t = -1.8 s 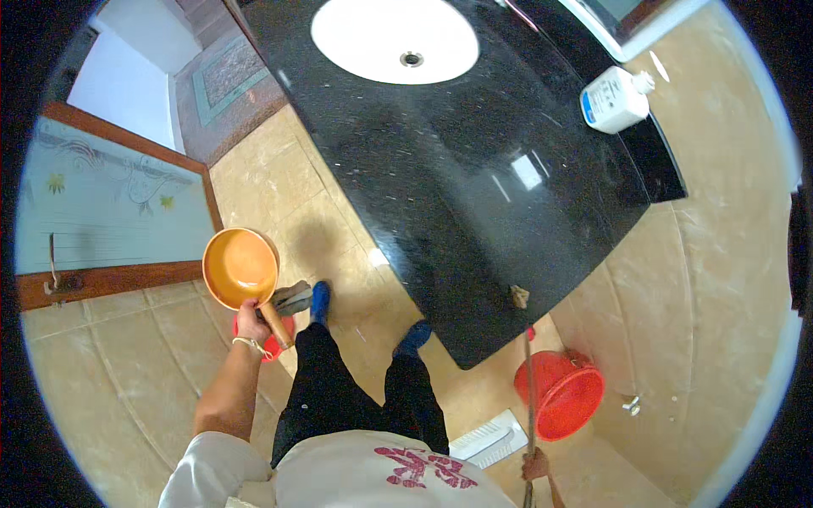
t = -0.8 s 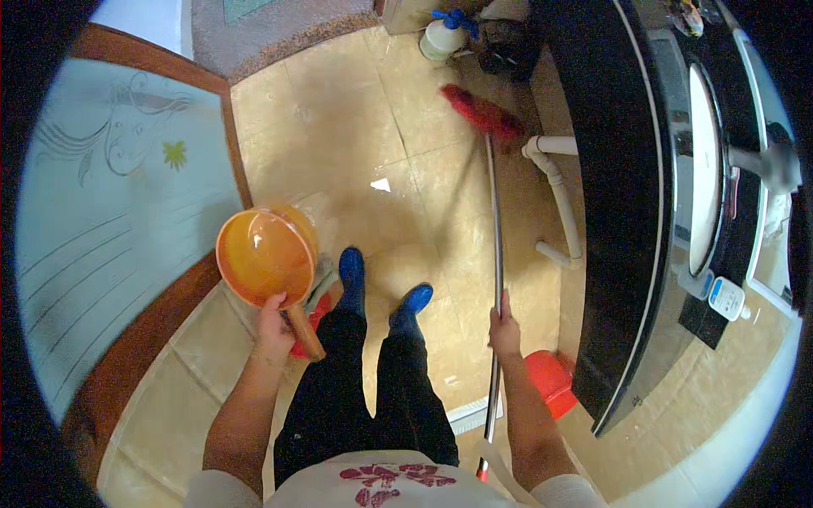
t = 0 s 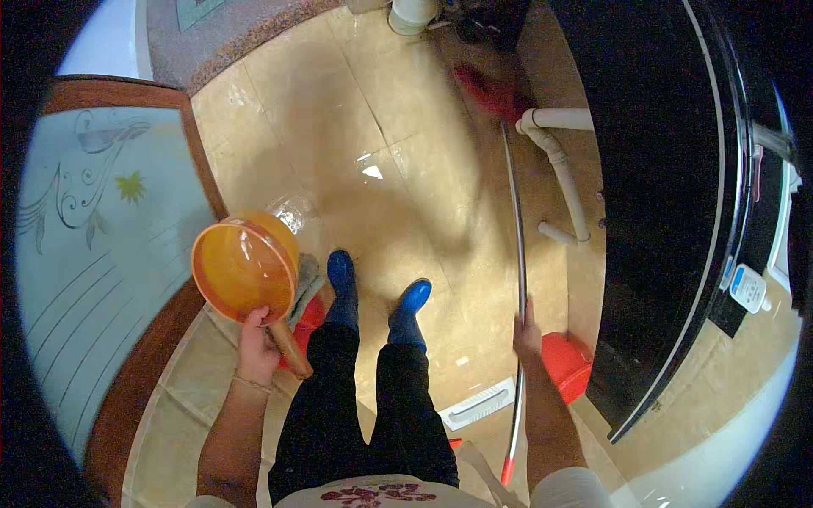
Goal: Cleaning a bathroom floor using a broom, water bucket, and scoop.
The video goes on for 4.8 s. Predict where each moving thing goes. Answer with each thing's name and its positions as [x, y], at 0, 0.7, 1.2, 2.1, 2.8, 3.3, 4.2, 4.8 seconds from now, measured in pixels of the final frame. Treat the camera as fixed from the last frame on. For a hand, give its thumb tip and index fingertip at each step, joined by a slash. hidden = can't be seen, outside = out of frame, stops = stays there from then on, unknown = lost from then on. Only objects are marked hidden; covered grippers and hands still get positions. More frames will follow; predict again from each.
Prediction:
orange plastic water scoop: [246, 268] [266, 284] [262, 281] [235, 291] [237, 302] [239, 304] [251, 286] [253, 296]
red broom with metal handle: [517, 210] [482, 250] [471, 197] [403, 157] [306, 152] [435, 297] [466, 271] [518, 246]
grey cleaning rag: [306, 282] [326, 301] [323, 296] [291, 292] [288, 304] [291, 307] [308, 302] [310, 307]
left hand: [260, 308]/[267, 300] [283, 321]/[288, 313] [281, 320]/[284, 309] [257, 325]/[265, 312] [258, 328]/[262, 317] [262, 334]/[267, 325] [266, 322]/[274, 316] [271, 330]/[274, 322]
right hand: [517, 316]/[531, 299] [479, 378]/[498, 356] [488, 317]/[497, 292] [461, 265]/[467, 235] [379, 234]/[376, 201] [515, 398]/[528, 381] [483, 385]/[495, 366] [520, 337]/[522, 332]

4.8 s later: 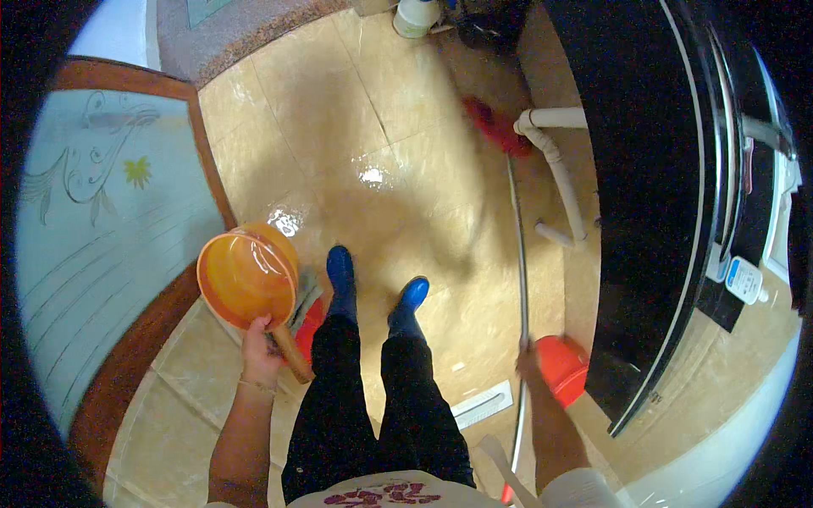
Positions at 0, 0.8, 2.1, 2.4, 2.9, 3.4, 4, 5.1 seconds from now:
orange plastic water scoop: [249, 279] [281, 273] [319, 299] [301, 324] [305, 349] [323, 358] [350, 372] [484, 380]
red broom with metal handle: [522, 248] [485, 324] [520, 264] [488, 318] [466, 308] [422, 249] [440, 333] [606, 355]
grey cleaning rag: [307, 295] [339, 290] [382, 310] [362, 334] [354, 363] [373, 371] [391, 385] [493, 401]
left hand: [264, 316]/[269, 309] [295, 312]/[299, 302] [341, 333]/[343, 324] [327, 356]/[329, 347] [322, 380]/[324, 372] [340, 387]/[342, 379] [362, 397]/[363, 390] [481, 403]/[479, 396]
right hand: [522, 341]/[524, 336] [487, 432]/[490, 437] [517, 356]/[516, 364] [503, 410]/[509, 416] [477, 403]/[484, 402] [446, 335]/[457, 330] [484, 419]/[492, 417] [651, 372]/[654, 366]

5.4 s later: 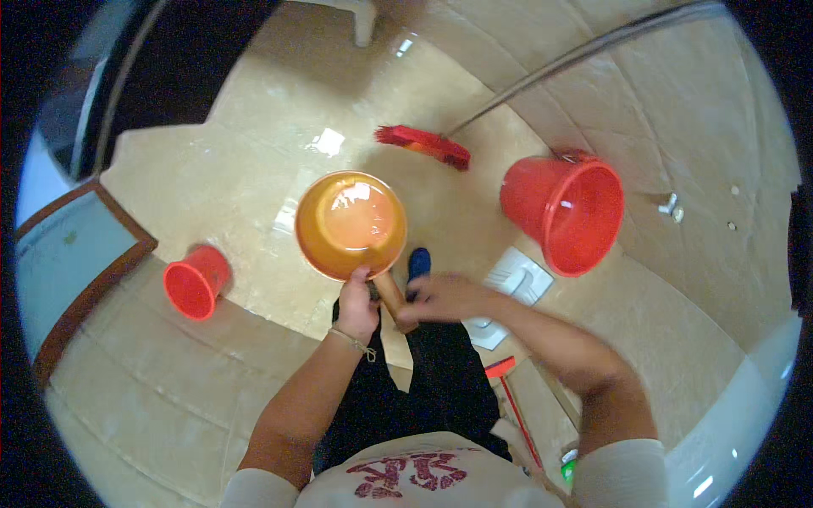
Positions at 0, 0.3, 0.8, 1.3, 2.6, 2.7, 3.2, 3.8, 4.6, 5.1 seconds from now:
orange plastic water scoop: [352, 227] [423, 211] [566, 213] [552, 204] [319, 33] [302, 29] [351, 84] outside [622, 230] [566, 210]
grey cleaning rag: [408, 265] [439, 257] [482, 246] [468, 249] [293, 284] [289, 293] [278, 299] [287, 291] [390, 255] [465, 264]
left hand: [363, 267]/[373, 261] [425, 251]/[433, 257] [474, 259]/[473, 258] [465, 270]/[463, 266] [305, 303]/[299, 293] [300, 309]/[294, 299] [287, 321]/[281, 310] [297, 309]/[291, 298] [394, 281]/[387, 265] [458, 285]/[452, 273]
right hand: [408, 309]/[414, 291] [443, 304]/[442, 293] [563, 239]/[561, 251] [547, 220]/[545, 222] [353, 13]/[349, 22] [344, 7]/[345, 14] [379, 86]/[382, 91] [419, 5]/[424, 6] [611, 287]/[605, 283] [555, 227]/[554, 234]

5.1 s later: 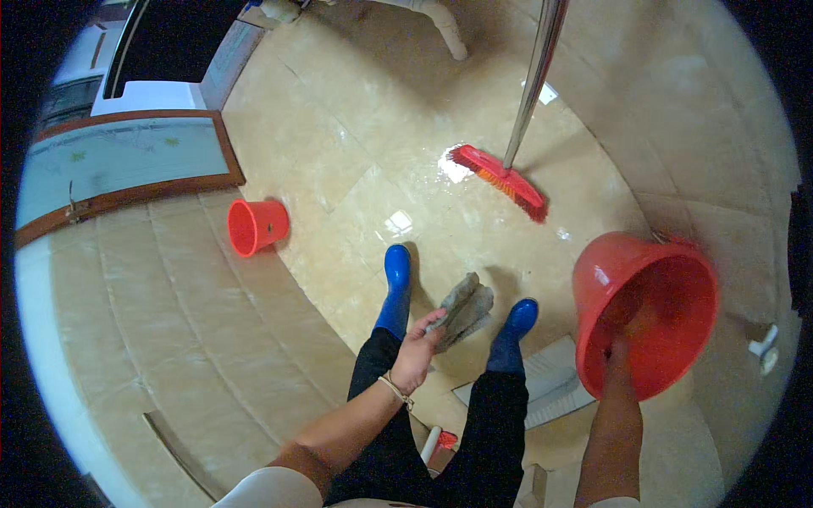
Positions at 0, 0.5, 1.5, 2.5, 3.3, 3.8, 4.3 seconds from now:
orange plastic water scoop: [639, 309] [636, 307] [371, 34] outside [286, 232] [312, 286] [261, 343]
red broom with metal handle: [533, 83] [533, 83] [533, 83] [533, 83] [533, 83] [533, 83] [540, 113]
grey cleaning rag: [462, 311] [443, 308] [267, 275] [272, 277] [313, 288] [365, 280] [294, 341]
left hand: [441, 329]/[444, 314] [429, 328]/[432, 311] [266, 295]/[269, 284] [268, 297]/[272, 286] [309, 271]/[320, 273] [335, 315]/[344, 307] [280, 357]/[286, 349]
right hand: [618, 324]/[614, 332] [622, 348]/[617, 352] [394, 27]/[398, 35] [446, 69]/[464, 16] [307, 329]/[312, 268] [559, 139]/[538, 89] [612, 87]/[607, 71]

